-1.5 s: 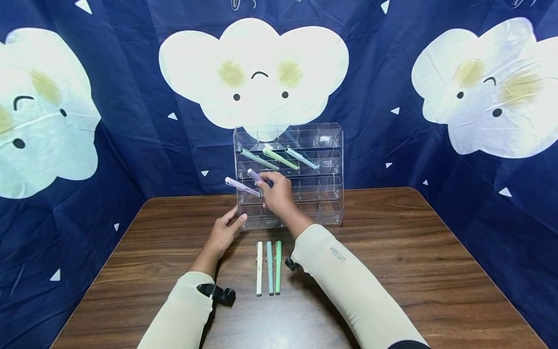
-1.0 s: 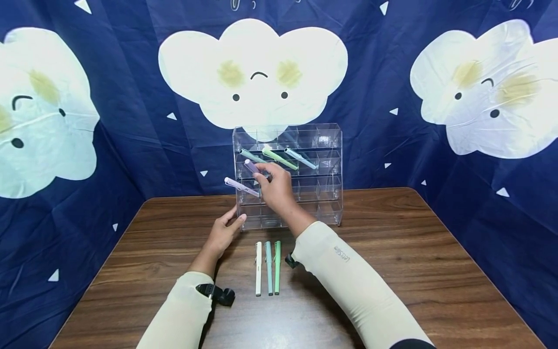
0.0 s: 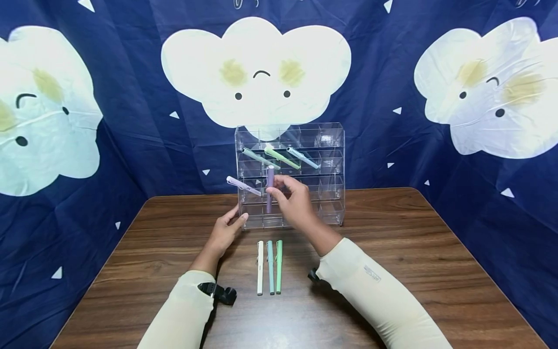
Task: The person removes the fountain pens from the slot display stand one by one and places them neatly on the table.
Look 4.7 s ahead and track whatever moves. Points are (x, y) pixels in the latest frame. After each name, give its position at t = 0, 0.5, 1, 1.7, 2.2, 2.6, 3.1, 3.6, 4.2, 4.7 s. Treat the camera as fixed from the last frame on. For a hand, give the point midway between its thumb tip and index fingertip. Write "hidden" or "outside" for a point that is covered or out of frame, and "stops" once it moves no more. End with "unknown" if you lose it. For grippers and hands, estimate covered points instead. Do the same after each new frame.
purple fountain pen: (269, 190) (274, 213) (281, 233) (289, 255) (291, 257) (290, 259) (289, 264) stops
right hand: (260, 184) (267, 197) (273, 218) (279, 238) (280, 241) (281, 244) (279, 250) stops

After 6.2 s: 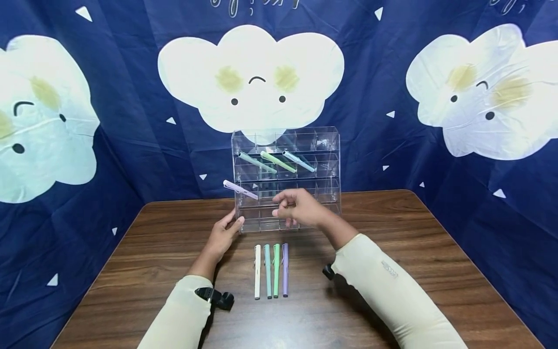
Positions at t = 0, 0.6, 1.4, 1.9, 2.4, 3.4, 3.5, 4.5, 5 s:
pale pink fountain pen: (241, 190) (241, 190) (241, 190) (240, 190) (241, 189) (236, 176) (235, 176) (246, 201) (269, 217)
right hand: (265, 209) (257, 187) (236, 189) (230, 189) (230, 189) (221, 176) (220, 176) (233, 201) (256, 215)

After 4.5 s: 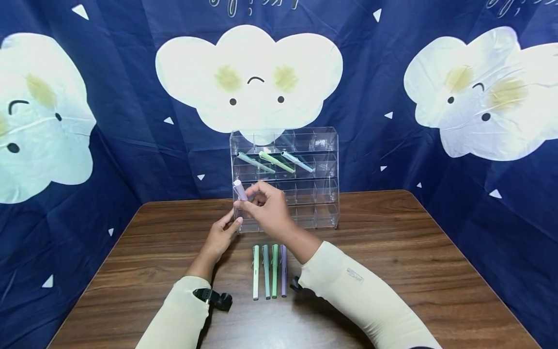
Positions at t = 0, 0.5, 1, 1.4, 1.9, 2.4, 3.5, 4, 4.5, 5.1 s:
pale pink fountain pen: (245, 202) (268, 217) (284, 233) (295, 245) (294, 255) (293, 263) (293, 269) stops
right hand: (232, 201) (254, 215) (271, 214) (281, 229) (282, 241) (282, 248) (282, 256) (280, 255) (281, 251) (286, 243)

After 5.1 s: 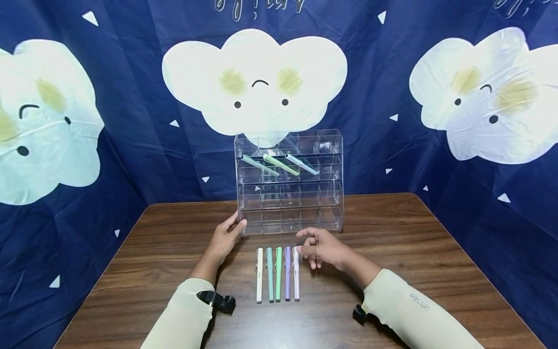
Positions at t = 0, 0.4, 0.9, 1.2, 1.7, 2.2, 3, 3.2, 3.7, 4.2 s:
light blue fountain pen: (302, 164) (302, 164) (302, 164) (302, 164) (302, 164) (302, 165) (302, 162) (302, 161) (302, 150) (306, 146)
right hand: (289, 245) (295, 230) (299, 192) (300, 173) (297, 161) (291, 162) (289, 160) (291, 159) (293, 148) (296, 144)

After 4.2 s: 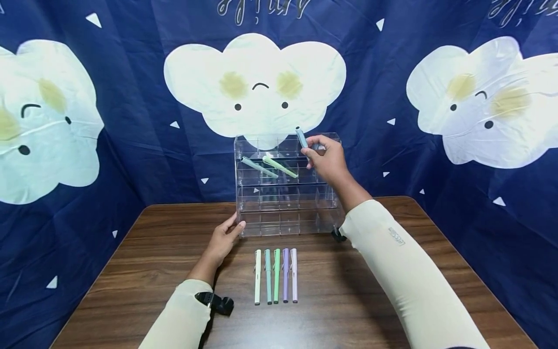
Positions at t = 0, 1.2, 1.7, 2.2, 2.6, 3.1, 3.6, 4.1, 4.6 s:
light blue fountain pen: (306, 148) (309, 236) (307, 251) (305, 263) (305, 266) (305, 271) stops
right hand: (295, 147) (297, 220) (296, 234) (293, 246) (294, 249) (293, 256) stops

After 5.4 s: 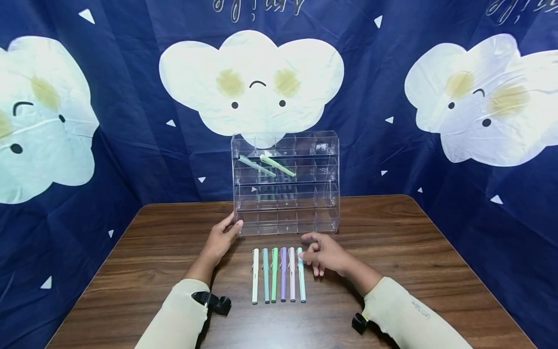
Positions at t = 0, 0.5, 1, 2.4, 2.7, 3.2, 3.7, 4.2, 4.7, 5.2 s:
lime green fountain pen: (277, 166) (277, 166) (277, 166) (277, 166) (278, 166) (278, 167) (279, 163) (282, 154) (285, 148) (293, 146)
right hand: (293, 249) (294, 229) (288, 194) (271, 162) (267, 162) (263, 164) (267, 160) (270, 151) (275, 141) (284, 142)

